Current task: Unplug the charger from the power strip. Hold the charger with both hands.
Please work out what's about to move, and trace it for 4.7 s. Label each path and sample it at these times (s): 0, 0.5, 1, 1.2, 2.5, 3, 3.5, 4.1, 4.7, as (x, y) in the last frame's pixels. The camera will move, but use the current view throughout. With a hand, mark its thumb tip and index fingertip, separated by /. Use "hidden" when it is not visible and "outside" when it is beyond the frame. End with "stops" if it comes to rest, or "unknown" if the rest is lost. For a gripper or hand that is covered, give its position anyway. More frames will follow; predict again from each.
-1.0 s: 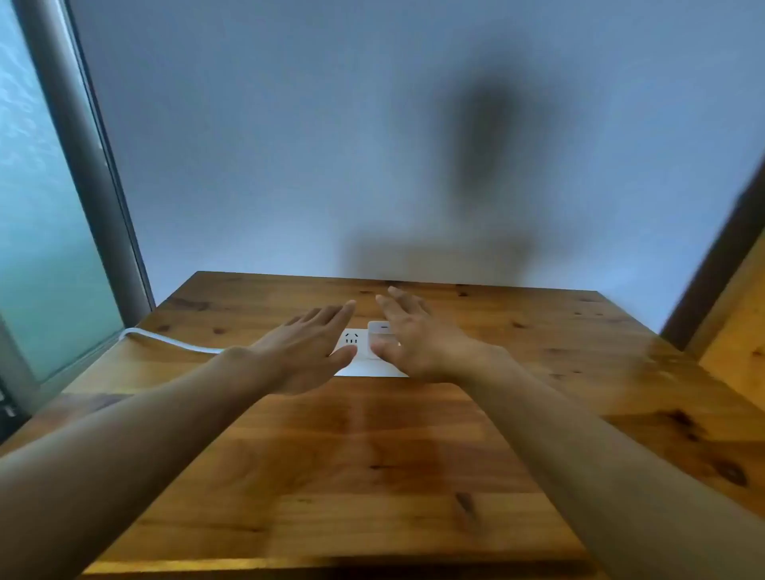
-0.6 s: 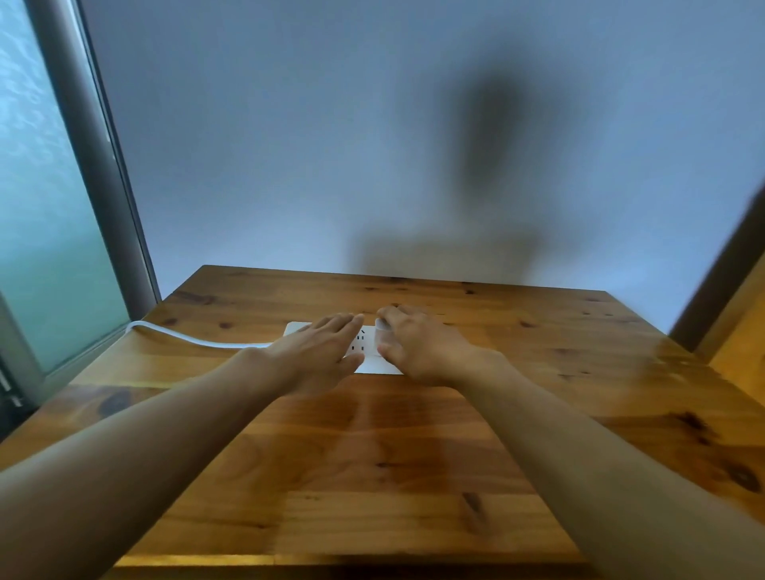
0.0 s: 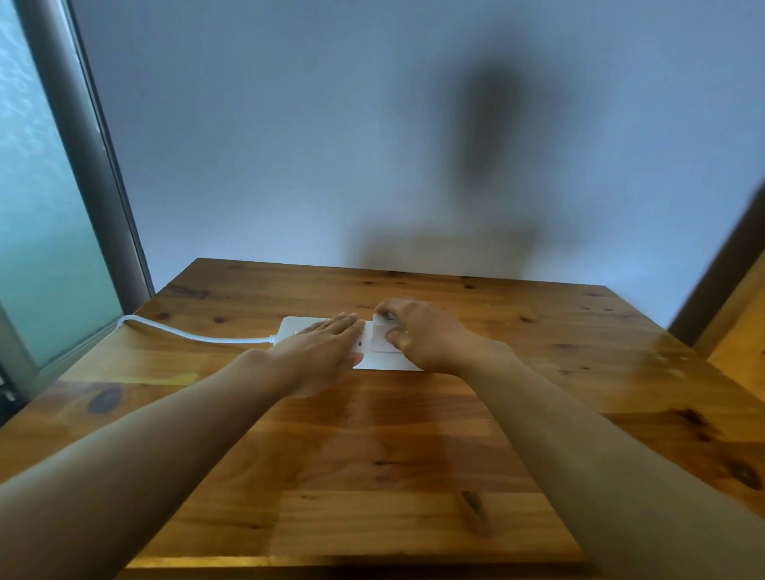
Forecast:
white charger: (386, 331) (385, 330) (386, 332) (386, 332) (387, 331) (387, 330) (389, 317) (401, 306) (413, 314)
right hand: (386, 329)/(373, 309) (386, 328)/(374, 309) (378, 337)/(370, 310) (377, 336)/(369, 311) (379, 334)/(370, 306) (381, 335)/(372, 303) (379, 324)/(371, 293) (396, 304)/(379, 271) (407, 326)/(393, 298)

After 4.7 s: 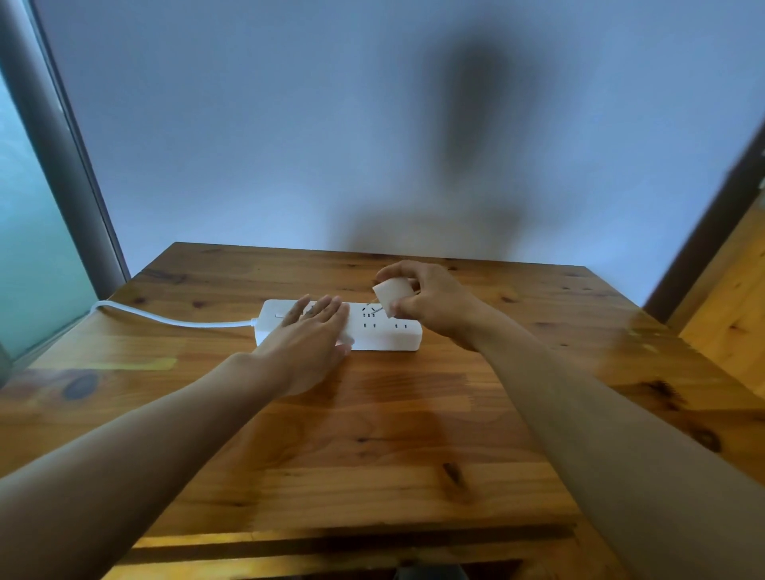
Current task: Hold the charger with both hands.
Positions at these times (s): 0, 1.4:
white charger: (394, 294) (402, 372)
left hand: (348, 334)/(347, 295) (400, 385)/(402, 365)
right hand: (389, 306)/(375, 278) (396, 389)/(391, 354)

